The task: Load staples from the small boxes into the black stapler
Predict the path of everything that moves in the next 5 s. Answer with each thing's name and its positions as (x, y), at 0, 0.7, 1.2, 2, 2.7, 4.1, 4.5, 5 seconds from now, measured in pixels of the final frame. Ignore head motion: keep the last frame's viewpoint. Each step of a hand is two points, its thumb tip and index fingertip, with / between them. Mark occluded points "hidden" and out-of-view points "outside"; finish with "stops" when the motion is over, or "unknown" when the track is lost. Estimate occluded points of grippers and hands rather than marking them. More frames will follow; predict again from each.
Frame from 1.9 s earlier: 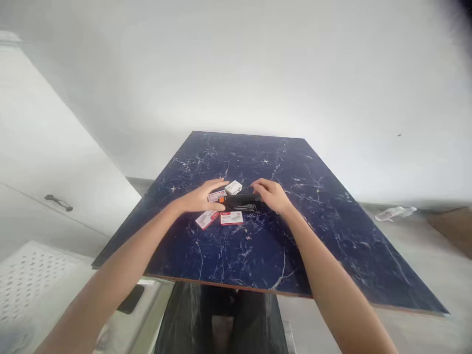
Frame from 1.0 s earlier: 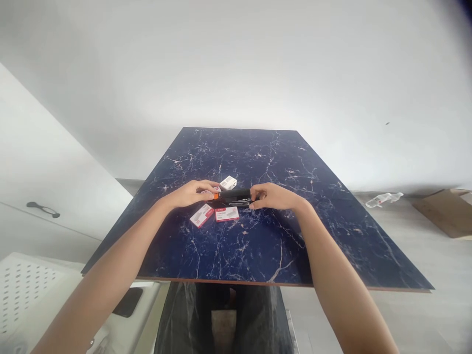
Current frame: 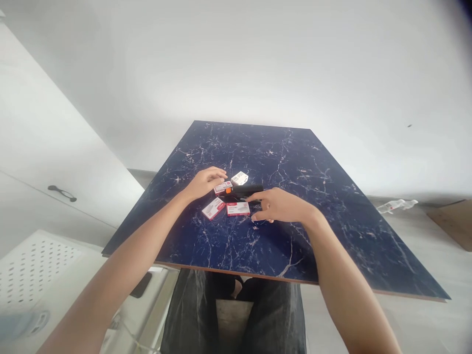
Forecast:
red and white staple box: (238, 208) (250, 182) (244, 184) (243, 177) (242, 176) (242, 176) (236, 171) (238, 174)
left hand: (224, 179)/(228, 179) (233, 183)/(242, 167) (236, 184)/(247, 177) (236, 179)/(241, 169) (233, 177)/(240, 169) (237, 181)/(238, 171) (230, 173)/(231, 165) (233, 178)/(236, 170)
right hand: (252, 218)/(245, 205) (254, 191)/(252, 177) (249, 192)/(246, 177) (261, 176)/(258, 168) (267, 174)/(264, 167) (266, 174)/(260, 170) (262, 175)/(258, 168) (257, 178)/(253, 172)

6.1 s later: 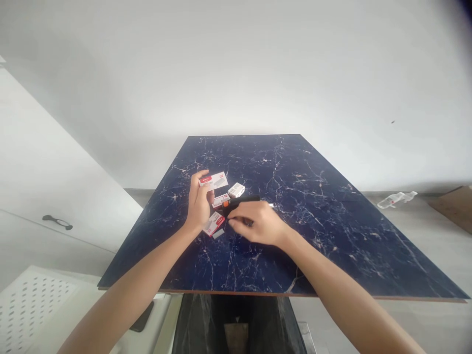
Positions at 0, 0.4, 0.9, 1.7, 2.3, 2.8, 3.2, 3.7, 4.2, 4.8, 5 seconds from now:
red and white staple box: (213, 182) (210, 180) (217, 190) (229, 206) (239, 218) (235, 225) (229, 229) (229, 229) (228, 225) (234, 230) (234, 230)
silver strip of staples: (218, 234) (216, 239) (220, 240) (249, 244) (275, 198) (268, 203) (267, 203) hidden hidden hidden hidden
right hand: (234, 221)/(230, 222) (223, 240)/(222, 242) (225, 243)/(222, 238) (243, 246)/(240, 244) (268, 202)/(269, 199) (266, 207)/(267, 205) (267, 206)/(264, 207) (268, 204)/(265, 205) (267, 201)/(263, 202) (267, 204)/(261, 204) (267, 202)/(260, 200)

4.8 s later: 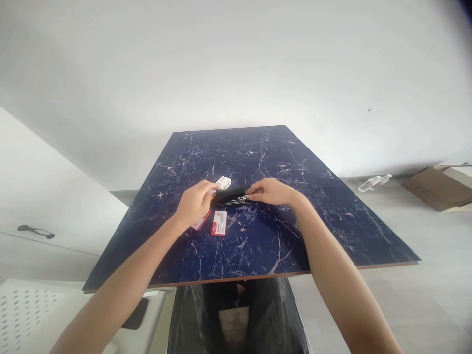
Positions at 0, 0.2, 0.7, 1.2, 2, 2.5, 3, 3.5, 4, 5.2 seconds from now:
left hand: (209, 192)/(220, 188) (211, 192)/(220, 190) (210, 191)/(219, 190) (207, 187)/(215, 184) (219, 195)/(224, 191) (214, 206)/(220, 191) (213, 206)/(220, 191) (214, 206)/(219, 191) (214, 206)/(220, 193) (220, 207)/(221, 185)
right hand: (251, 196)/(246, 196) (250, 194)/(245, 193) (251, 194)/(245, 196) (250, 196)/(246, 196) (250, 201)/(248, 198) (258, 201)/(256, 195) (252, 197)/(249, 198) (252, 198)/(249, 199) (250, 200)/(248, 198) (239, 201)/(237, 166)

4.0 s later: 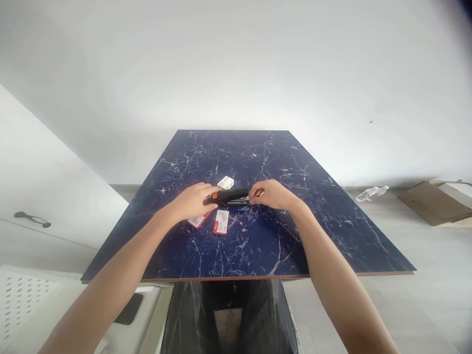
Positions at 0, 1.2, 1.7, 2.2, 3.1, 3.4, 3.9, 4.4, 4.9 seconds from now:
black stapler with orange button: (231, 197) (227, 192) (239, 195) (243, 198) (243, 196) stops
red and white staple box: (221, 222) (221, 222) (224, 230) (205, 204) (229, 206) (233, 204) (241, 203) stops
red and white staple box: (198, 220) (198, 220) (199, 220) (200, 219) (225, 215) (231, 214) stops
red and white staple box: (209, 192) (209, 192) (209, 192) (209, 192) (209, 192) (209, 192) (214, 188) (218, 203) (216, 206)
left hand: (217, 204)/(223, 192) (222, 206)/(225, 184) (238, 218)/(239, 190) (203, 220)/(219, 193) (235, 223)/(234, 183) (240, 221)/(238, 180) (225, 184)/(227, 170) (216, 215)/(228, 194) (221, 217)/(228, 190)
right hand: (252, 201)/(250, 198) (242, 201)/(242, 167) (237, 188)/(239, 174) (240, 188)/(240, 176) (241, 187)/(239, 175) (240, 185)/(237, 175) (239, 185)/(237, 180) stops

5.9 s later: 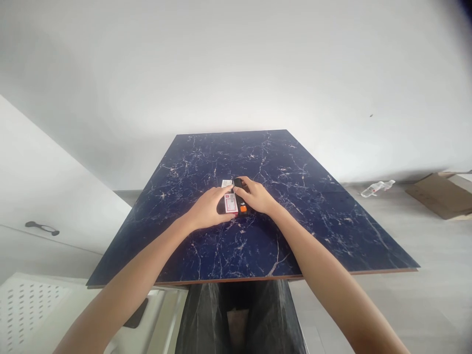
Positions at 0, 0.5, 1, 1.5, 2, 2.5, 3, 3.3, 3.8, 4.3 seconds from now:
black stapler with orange button: (241, 196) (241, 197) (240, 197) (241, 197) (284, 185) (327, 180) stops
red and white staple box: (232, 213) (232, 213) (232, 213) (229, 216) (282, 202) (320, 189) (315, 190) stops
red and white staple box: (231, 217) (231, 217) (231, 217) (232, 218) (276, 205) (318, 194) stops
red and white staple box: (231, 203) (230, 204) (231, 205) (230, 205) (274, 192) (317, 181) stops
small white staple box: (226, 184) (226, 184) (224, 189) (226, 190) (271, 180) (310, 171) (305, 174) stops
left hand: (234, 216)/(233, 185) (233, 220)/(232, 187) (225, 198)/(230, 192) (230, 223)/(227, 185) (276, 209)/(269, 174) (320, 197)/(304, 164) (241, 177)/(239, 168) (231, 184)/(233, 189) (227, 183)/(226, 190) (229, 184)/(229, 191)
right hand: (236, 189)/(235, 181) (235, 189)/(235, 181) (236, 189)/(235, 181) (235, 192)/(238, 183) (285, 193)/(286, 186) (330, 178)/(332, 174) (250, 176)/(246, 166) (234, 181)/(233, 186) (247, 188)/(244, 191) (246, 189)/(244, 192)

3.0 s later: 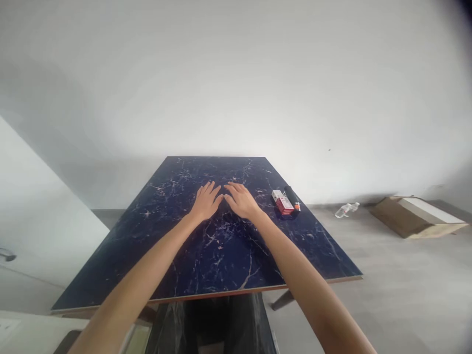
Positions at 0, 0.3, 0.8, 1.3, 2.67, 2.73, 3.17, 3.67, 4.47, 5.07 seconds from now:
black stapler with orange button: (292, 199) (292, 199) (292, 199) (292, 199) (288, 194) (289, 196) (264, 195) (179, 196) (182, 201) (180, 203)
red and white staple box: (285, 208) (285, 208) (285, 208) (285, 208) (281, 208) (281, 208) (256, 208) hidden hidden hidden
red and white staple box: (285, 212) (285, 212) (285, 212) (285, 212) (281, 212) (281, 212) (256, 212) hidden hidden hidden
red and white staple box: (285, 204) (285, 204) (285, 204) (285, 204) (282, 202) (282, 202) (256, 202) (167, 197) stops
small white staple box: (277, 195) (277, 195) (277, 195) (277, 195) (275, 195) (276, 195) (253, 193) (175, 190) (179, 190) (180, 190)
left hand: (221, 197)/(221, 189) (213, 203)/(215, 208) (209, 202)/(208, 208) (211, 203)/(210, 210) (203, 205)/(204, 190) (193, 202)/(194, 189) (185, 201)/(180, 186) (167, 197)/(168, 195) (165, 196)/(168, 193) (163, 198)/(166, 200)
right hand: (228, 196)/(225, 187) (215, 200)/(215, 205) (227, 207)/(224, 210) (226, 208)/(224, 211) (278, 191)/(296, 185) (285, 192)/(295, 192) (262, 194)/(263, 200) (175, 192)/(180, 202) (201, 191)/(197, 188) (202, 191)/(200, 191)

